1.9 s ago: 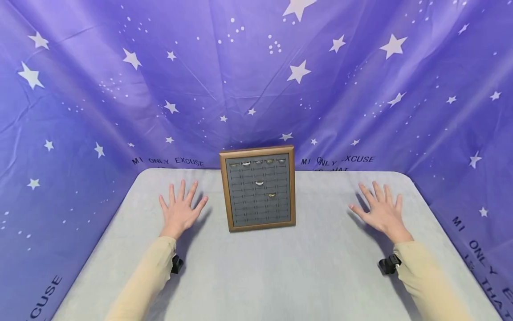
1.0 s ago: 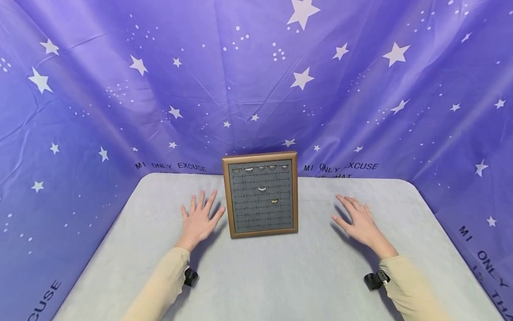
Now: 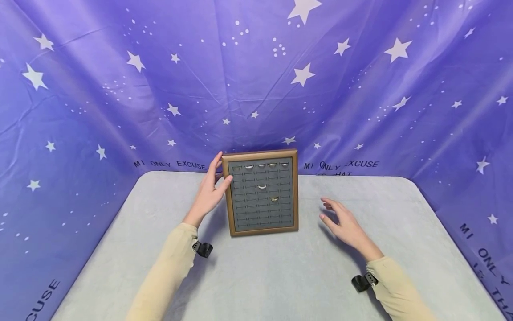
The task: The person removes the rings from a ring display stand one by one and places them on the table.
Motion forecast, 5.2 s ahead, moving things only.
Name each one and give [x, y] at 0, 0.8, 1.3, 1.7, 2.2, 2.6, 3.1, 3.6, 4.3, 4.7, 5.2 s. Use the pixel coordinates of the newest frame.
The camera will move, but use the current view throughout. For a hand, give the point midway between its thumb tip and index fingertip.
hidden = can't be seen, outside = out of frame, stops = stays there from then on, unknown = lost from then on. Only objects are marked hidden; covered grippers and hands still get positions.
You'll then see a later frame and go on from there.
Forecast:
thin gold ring: [237, 168] [237, 168] [237, 168] [237, 168] [237, 168] [237, 168] [237, 168] [237, 168] [236, 169] [237, 170] [248, 170]
right hand: [326, 208] [316, 194] [303, 182] [287, 176] [278, 167] [269, 164] [251, 165] [238, 169] [238, 170] [240, 172] [251, 171]

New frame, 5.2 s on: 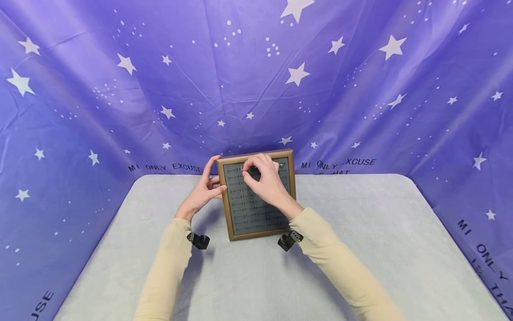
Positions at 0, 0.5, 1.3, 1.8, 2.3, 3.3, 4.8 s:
thin gold ring: [244, 172] [260, 173] [298, 192] [316, 200] [325, 207] [326, 212] hidden
right hand: [247, 173] [264, 174] [304, 195] [322, 204] [331, 207] [331, 214] [309, 184]

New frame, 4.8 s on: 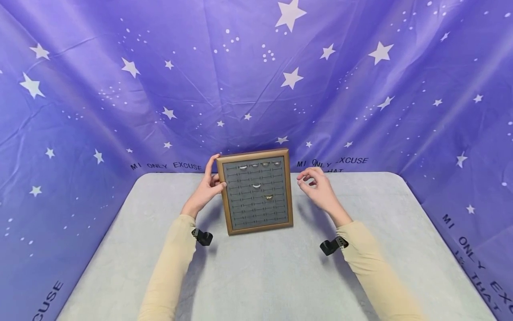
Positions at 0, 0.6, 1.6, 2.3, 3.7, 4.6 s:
right hand: [303, 181] [284, 178] [258, 169] [249, 168] [247, 170] [256, 169]

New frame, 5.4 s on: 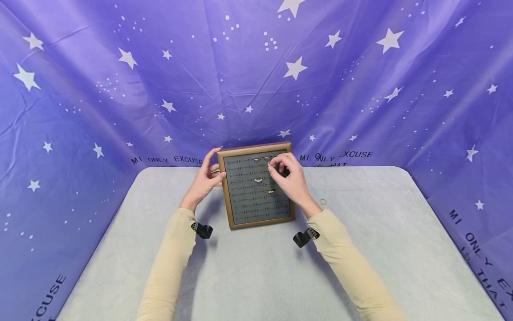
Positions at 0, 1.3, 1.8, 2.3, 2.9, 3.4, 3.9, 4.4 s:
bright silver ring: [269, 166] [302, 177] [315, 181] [325, 190] [332, 197] [335, 202] [336, 204] hidden
right hand: [274, 168] [306, 178] [321, 183] [330, 190] [338, 198] [341, 203] [341, 204] [333, 194]

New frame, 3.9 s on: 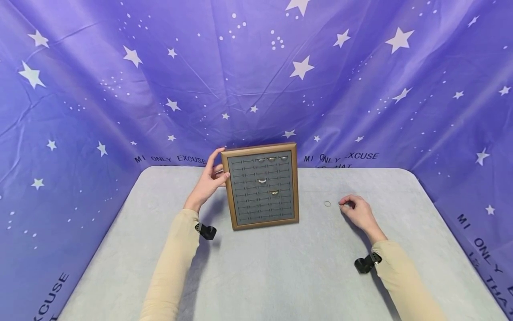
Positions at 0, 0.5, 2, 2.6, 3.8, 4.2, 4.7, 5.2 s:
slim silver ring: [261, 160] [261, 160] [261, 160] [261, 160] [261, 163] [264, 163] [272, 165] [283, 168]
right hand: [346, 206] [338, 195] [289, 161] [267, 161] [266, 163] [268, 162] [277, 165] [287, 167]

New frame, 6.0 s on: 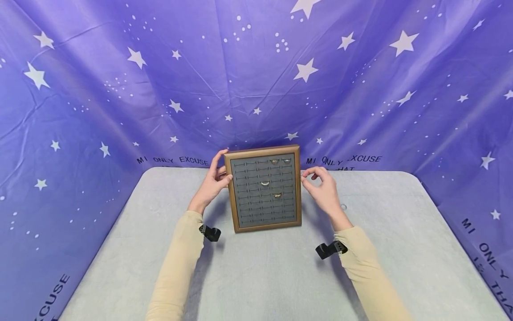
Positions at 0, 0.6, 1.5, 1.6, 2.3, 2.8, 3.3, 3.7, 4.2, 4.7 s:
slim silver ring: [302, 177] [318, 182] [341, 196] [343, 197] [353, 205] [353, 207] [354, 207] [354, 207] hidden hidden
right hand: [307, 178] [324, 183] [347, 197] [349, 198] [360, 206] [360, 208] [360, 209] [362, 208] [356, 199] [338, 187]

